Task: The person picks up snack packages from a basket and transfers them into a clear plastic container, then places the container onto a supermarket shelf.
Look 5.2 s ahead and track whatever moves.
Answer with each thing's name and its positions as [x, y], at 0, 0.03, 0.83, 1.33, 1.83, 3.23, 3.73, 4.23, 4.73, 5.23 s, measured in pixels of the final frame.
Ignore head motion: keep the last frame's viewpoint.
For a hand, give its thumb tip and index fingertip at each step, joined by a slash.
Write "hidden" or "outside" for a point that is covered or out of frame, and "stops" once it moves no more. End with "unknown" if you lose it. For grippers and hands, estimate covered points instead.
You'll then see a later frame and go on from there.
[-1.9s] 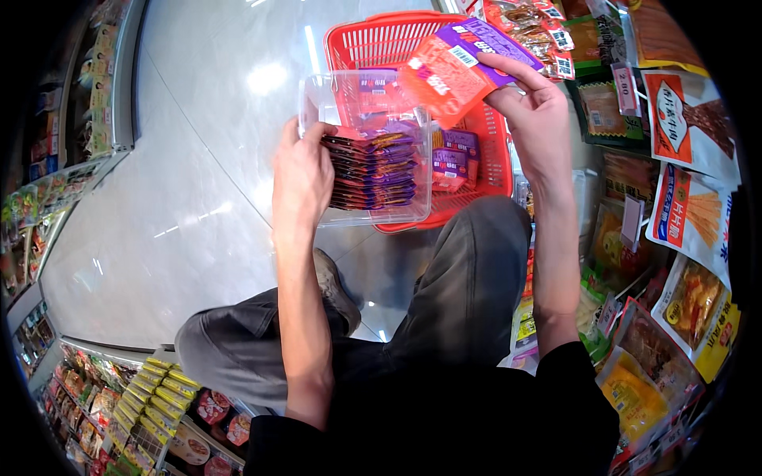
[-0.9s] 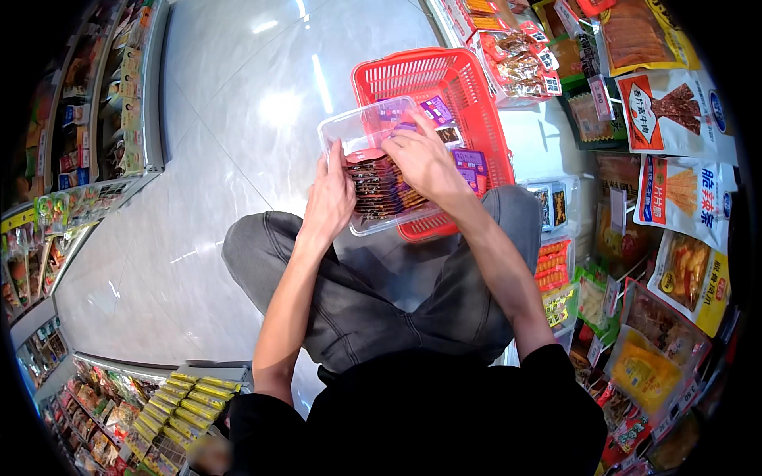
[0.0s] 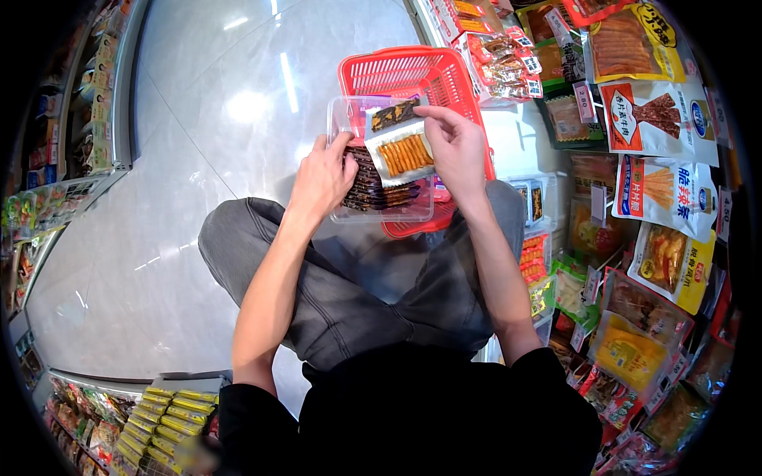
clear plastic container: [380, 158] [381, 159] [380, 161] [382, 161] [383, 163] [369, 169] [381, 167] [373, 161] stops
purple and red snack packet: [399, 140] [400, 141] [367, 142] [377, 149] [383, 151] hidden hidden hidden hidden hidden
left hand: [350, 155]/[346, 144] [350, 154]/[348, 143] [356, 153]/[344, 139] [353, 139]/[340, 113] [355, 138]/[343, 112] [345, 232]/[357, 162] [365, 225]/[381, 158] stops
right hand: [430, 121]/[416, 113] [429, 122]/[416, 114] [391, 142]/[383, 135] [381, 150]/[381, 152] [383, 175]/[356, 139] [375, 209]/[365, 169] [395, 197]/[390, 154] [435, 149]/[436, 139] [426, 162]/[426, 155] [428, 163]/[428, 164]

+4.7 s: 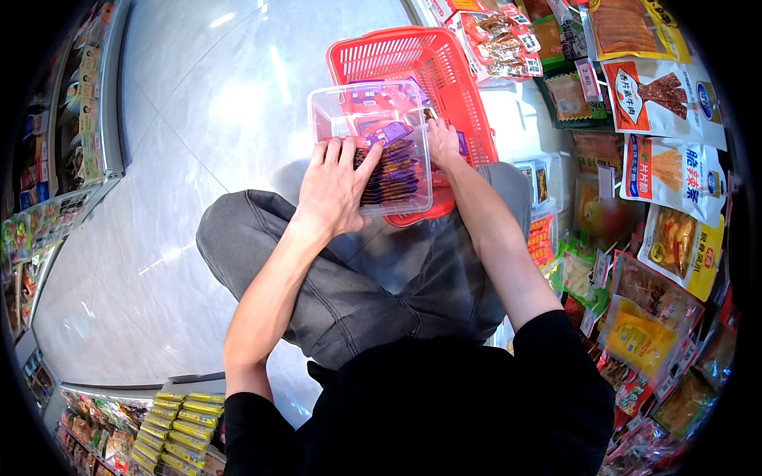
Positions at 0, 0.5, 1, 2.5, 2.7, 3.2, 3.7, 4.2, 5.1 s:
purple and red snack packet: hidden [447, 144] [482, 106] [370, 124] [373, 126] hidden hidden hidden hidden
purple and red snack packet: hidden hidden [449, 151] [449, 151] [449, 151] [449, 151] [443, 147] [436, 125] [445, 112]
right hand: [428, 146]/[428, 138] [430, 147]/[430, 147] [493, 106]/[492, 96] [407, 132]/[394, 124] [407, 131]/[394, 124] [453, 145]/[452, 142] [455, 139]/[452, 135] [458, 113]/[452, 107] [455, 96]/[456, 96]

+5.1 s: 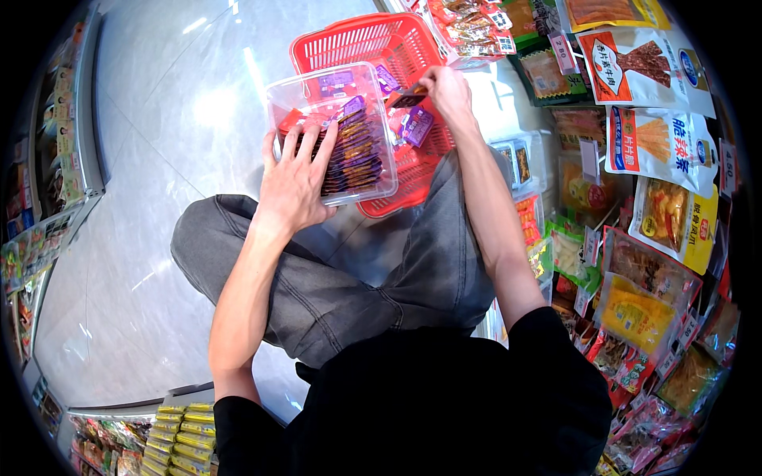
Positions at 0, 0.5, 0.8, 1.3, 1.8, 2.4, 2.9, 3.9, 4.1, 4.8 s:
purple and red snack packet: [407, 96] [349, 65] [339, 101] [325, 111] [336, 110] hidden hidden hidden hidden hidden
purple and red snack packet: [411, 129] [411, 129] hidden hidden hidden hidden [407, 136] [434, 20] [357, 61] [327, 105]
right hand: [423, 80]/[423, 80] [402, 53]/[401, 50] [357, 89]/[360, 83] [345, 108]/[333, 94] [307, 109]/[305, 110] [320, 109]/[309, 104] [391, 121]/[391, 119] [449, 31]/[441, 17] [394, 38]/[375, 26] [344, 99]/[330, 97]

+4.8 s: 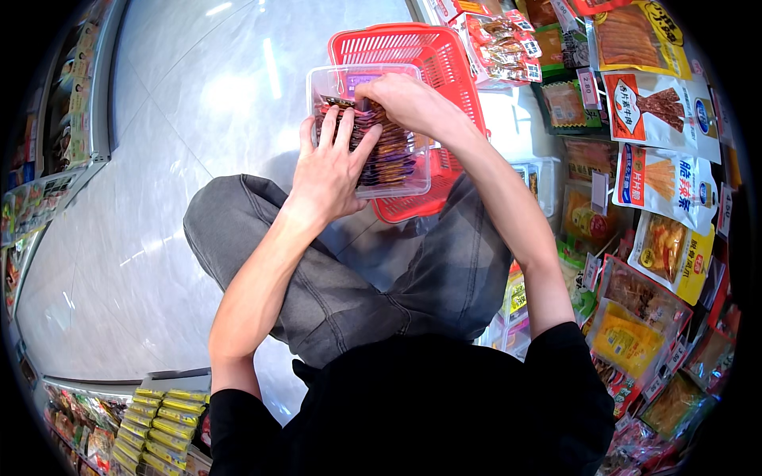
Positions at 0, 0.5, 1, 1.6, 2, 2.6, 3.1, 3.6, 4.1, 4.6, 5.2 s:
purple and red snack packet: hidden hidden hidden [411, 132] [423, 101] [400, 90] [352, 101] [354, 104] [354, 107] [372, 94] [444, 61]
right hand: [377, 101]/[364, 96] [408, 73]/[386, 62] [412, 142]/[406, 132] [420, 121]/[421, 120] [442, 95]/[439, 90] [446, 74]/[437, 64] [379, 93]/[367, 87] [375, 106]/[361, 99] [385, 110]/[382, 99] [411, 91]/[411, 87] [490, 64]/[488, 56]

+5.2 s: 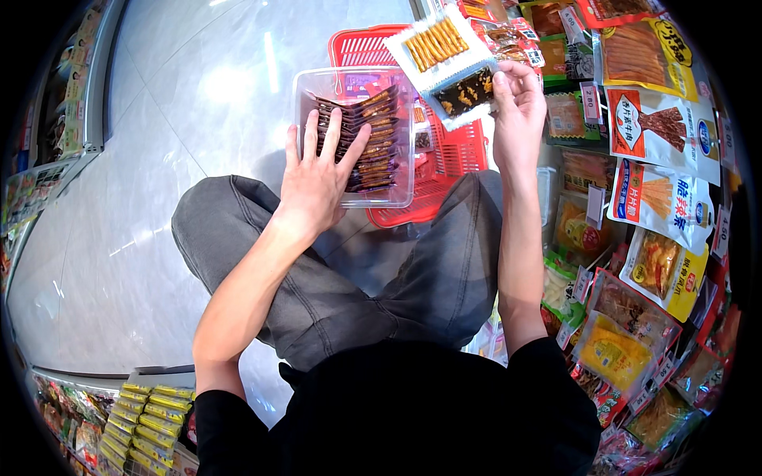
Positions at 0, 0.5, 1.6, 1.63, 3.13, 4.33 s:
purple and red snack packet: [446, 67] [478, 88] [368, 79] [368, 79] hidden hidden
left hand: [336, 205]/[366, 129] [352, 205]/[372, 133] [362, 202]/[378, 132] [362, 203]/[377, 133] [349, 204]/[364, 136] [359, 203]/[368, 134]
right hand: [494, 73]/[492, 65] [485, 92]/[509, 63] [330, 95]/[330, 86] [323, 96]/[325, 87] [372, 133]/[381, 108] [465, 59]/[454, 45]

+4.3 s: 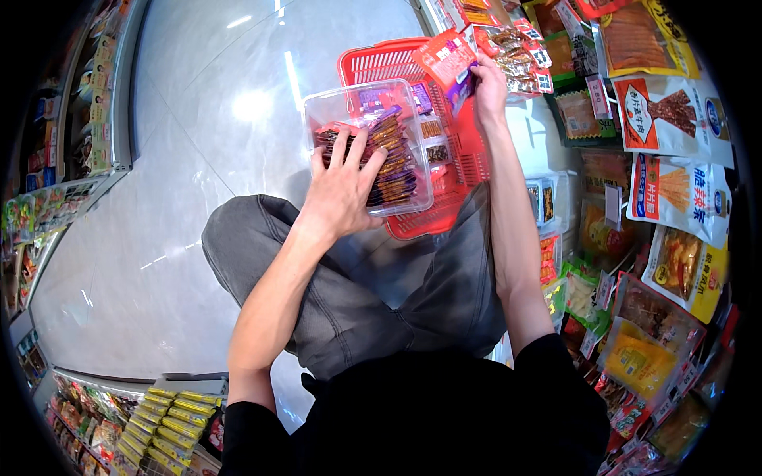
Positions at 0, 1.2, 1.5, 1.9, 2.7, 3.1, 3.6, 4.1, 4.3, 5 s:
purple and red snack packet: [450, 69] [343, 124] [349, 122] [357, 121] hidden hidden hidden hidden hidden hidden
purple and red snack packet: [433, 140] [433, 140] [433, 140] [433, 140] [433, 140] [426, 133] [452, 77] [397, 99] [376, 102] [303, 120]
right hand: [471, 66]/[459, 54] [353, 122]/[355, 122] [356, 116]/[355, 110] [362, 116]/[351, 114] [419, 150]/[434, 135] [427, 142]/[437, 126] [475, 92]/[478, 56] [452, 79]/[428, 61] [444, 80]/[419, 55] [327, 102]/[346, 97]

